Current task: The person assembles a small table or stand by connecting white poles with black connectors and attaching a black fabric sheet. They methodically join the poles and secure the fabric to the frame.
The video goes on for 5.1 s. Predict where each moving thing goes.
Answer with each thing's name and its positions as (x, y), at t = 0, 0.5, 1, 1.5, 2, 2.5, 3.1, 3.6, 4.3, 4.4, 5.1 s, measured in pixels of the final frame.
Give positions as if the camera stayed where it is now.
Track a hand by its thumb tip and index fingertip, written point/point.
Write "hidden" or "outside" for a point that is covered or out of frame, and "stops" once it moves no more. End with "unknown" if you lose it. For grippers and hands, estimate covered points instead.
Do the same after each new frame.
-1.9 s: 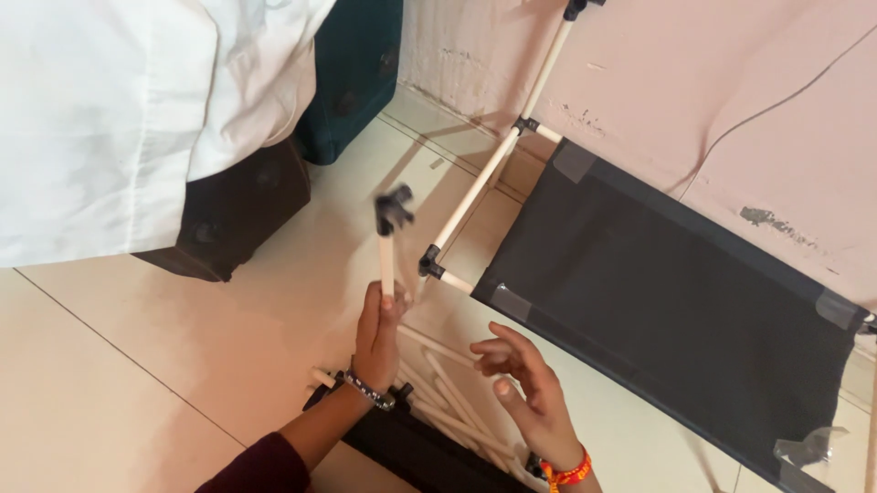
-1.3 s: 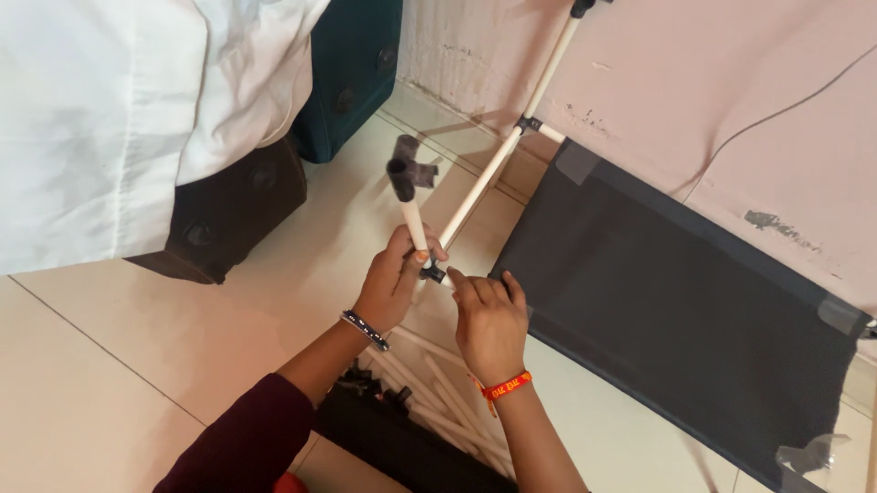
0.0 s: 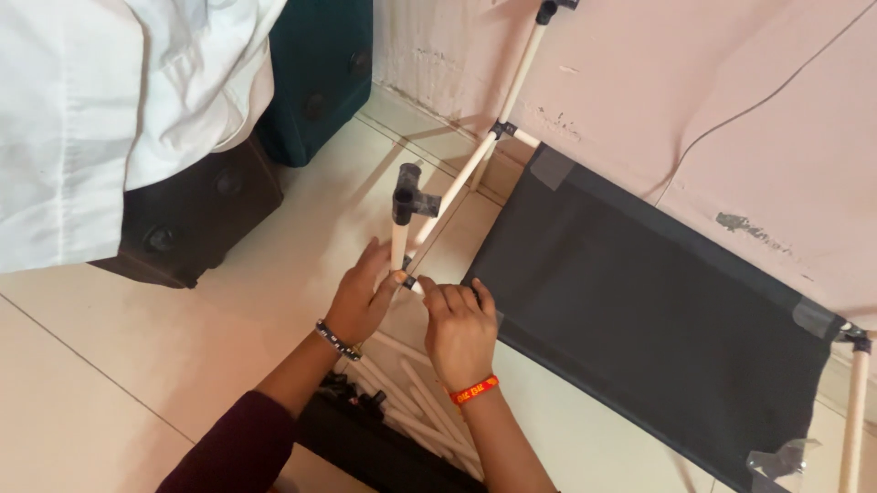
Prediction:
white pole with black connector: (401, 230) (420, 202) (410, 211) (393, 229) (401, 232) (401, 232) (401, 232) (401, 232) hidden hidden hidden
white pole: (404, 349) (404, 349) (404, 349) (404, 349) (404, 349) (404, 349) (436, 391) hidden outside outside outside
left hand: (409, 268)/(406, 229) (466, 201)/(449, 186) (453, 218)/(452, 195) (406, 277)/(397, 242) (382, 400)/(388, 370) (353, 384)/(360, 373) (388, 365)/(405, 339) (622, 486)/(660, 489) outside outside outside
right hand: (434, 300)/(425, 278) (437, 307)/(430, 292) (433, 302)/(422, 280) (403, 428)/(405, 410) (432, 439)/(437, 432) (480, 418)/(483, 414) (473, 419)/(477, 406) outside outside outside outside

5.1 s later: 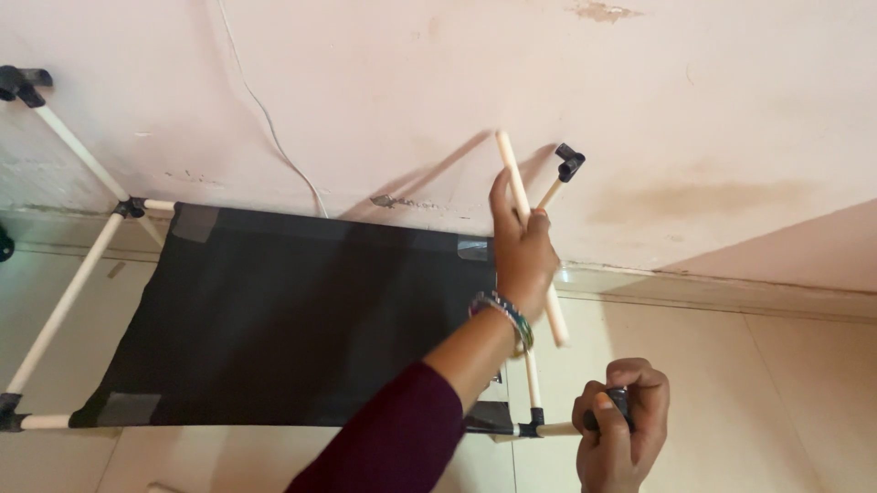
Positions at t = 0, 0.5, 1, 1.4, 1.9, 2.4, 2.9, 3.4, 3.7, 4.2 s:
white pole: (532, 236) (533, 152) (536, 158) (563, 205) (580, 237) (587, 253) (595, 255) (600, 258) (594, 257) (589, 253)
left hand: (534, 216)/(525, 168) (567, 164)/(568, 155) (565, 184)/(580, 160) (576, 212)/(585, 144) (589, 213)/(576, 159) (599, 229)/(569, 188) (609, 252)/(587, 213) (585, 214)/(568, 182) (556, 169)/(575, 157) (562, 170)/(560, 162)
right hand: (603, 401)/(619, 382) (600, 400)/(600, 386) (596, 399)/(596, 389) (612, 365)/(614, 352) (608, 365)/(640, 348) (601, 369)/(627, 348) (601, 371)/(612, 349) (605, 378)/(604, 367) (600, 385)/(593, 377) (592, 383)/(585, 377)

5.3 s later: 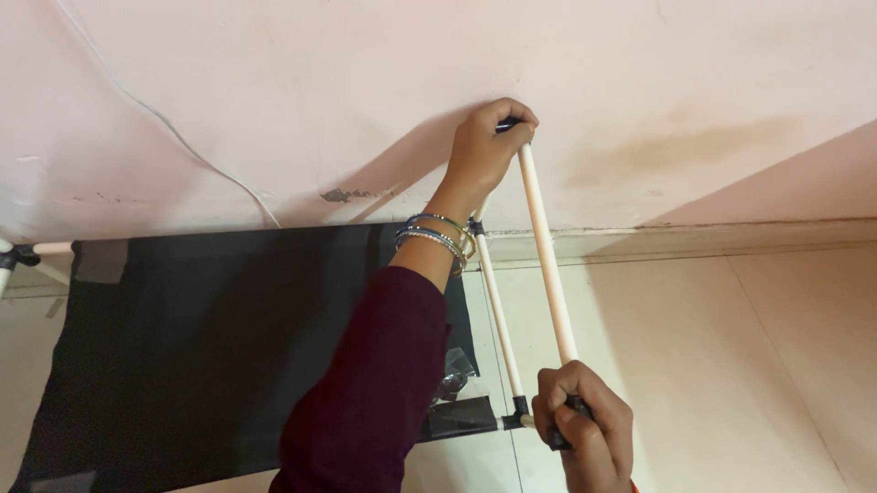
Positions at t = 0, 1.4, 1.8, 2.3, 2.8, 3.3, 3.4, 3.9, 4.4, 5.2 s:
white pole: (545, 253) (559, 264) (562, 259) (566, 265) (584, 256) (584, 263) stops
left hand: (530, 129)/(532, 126) (552, 148)/(539, 125) (540, 128)/(542, 125) (530, 138)/(537, 121) (455, 445)/(482, 397) outside/(349, 452) (281, 485)/(334, 454) outside outside outside
right hand: (568, 424)/(565, 415) (579, 410)/(556, 398) (580, 412)/(558, 404) (589, 414)/(567, 406) (611, 395)/(590, 394) (618, 394)/(599, 391) (620, 396)/(600, 391) (630, 392)/(598, 384) (625, 397)/(594, 386) (646, 400)/(626, 364)

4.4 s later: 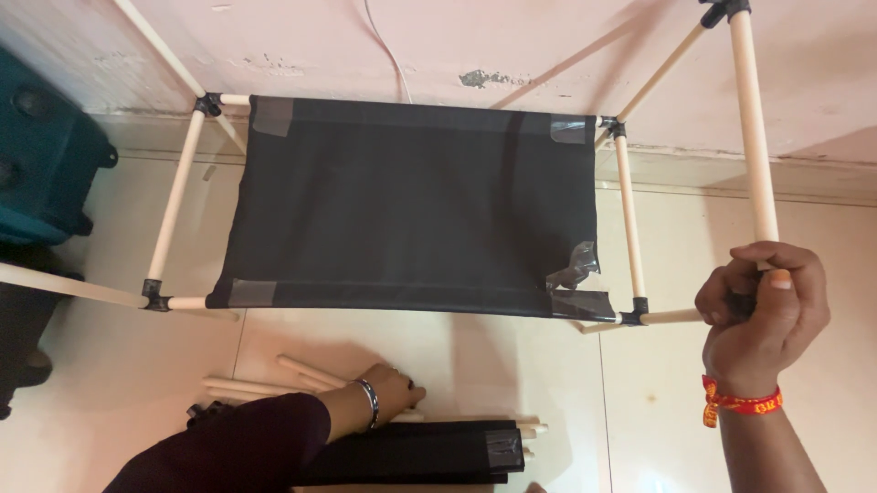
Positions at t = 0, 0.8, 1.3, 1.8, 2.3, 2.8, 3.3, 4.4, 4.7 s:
white pole with black connector: (62, 283) (62, 283) (62, 283) (62, 283) (62, 283) (62, 283) (71, 273) (10, 306) outside
white pole: hidden hidden hidden (302, 425) (241, 279) (129, 266) (42, 171) outside outside
left hand: (405, 409)/(412, 397) (238, 418)/(265, 385) (289, 391)/(301, 374) (209, 447)/(230, 426) (216, 388)/(242, 373) outside outside outside outside
right hand: (784, 267)/(739, 264) (811, 269)/(781, 244) (473, 435)/(447, 415) (460, 427)/(446, 402) (304, 398)/(283, 330) (97, 235)/(86, 226) (27, 109)/(14, 126) outside outside

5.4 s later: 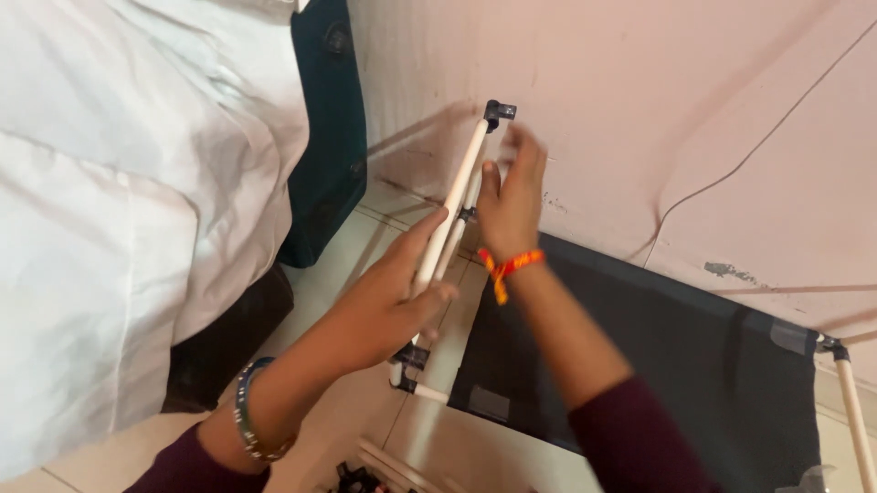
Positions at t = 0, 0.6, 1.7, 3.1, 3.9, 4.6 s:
white pole with black connector: (401, 364) (401, 364) (401, 364) (405, 331) stops
white pole: (444, 229) (449, 227) (446, 231) (457, 216) (466, 229) (469, 224)
left hand: (432, 297)/(445, 214) (445, 272)/(451, 203) (440, 261)/(440, 199) (445, 292)/(437, 292) (443, 295)/(422, 295) (439, 296)/(428, 304)
right hand: (490, 162)/(514, 122) (500, 132)/(492, 102) (464, 136)/(495, 113) (487, 438)/(484, 384) outside outside

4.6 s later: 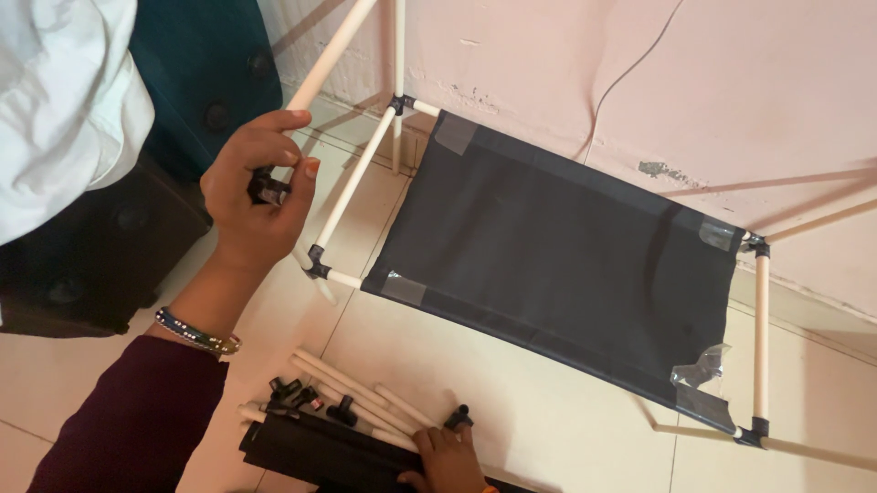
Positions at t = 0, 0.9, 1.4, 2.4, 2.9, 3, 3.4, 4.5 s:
black fabric sheet with poles: (381, 456) (381, 456) (381, 456) (381, 458) (396, 437) (416, 432) (538, 361) (514, 309)
right hand: (402, 481)/(419, 435) (429, 433)/(427, 407) (430, 418)/(426, 397) (397, 488)/(400, 447) (421, 452)/(426, 446) (442, 429)/(448, 428) (523, 344)/(537, 331) (500, 296)/(496, 252)

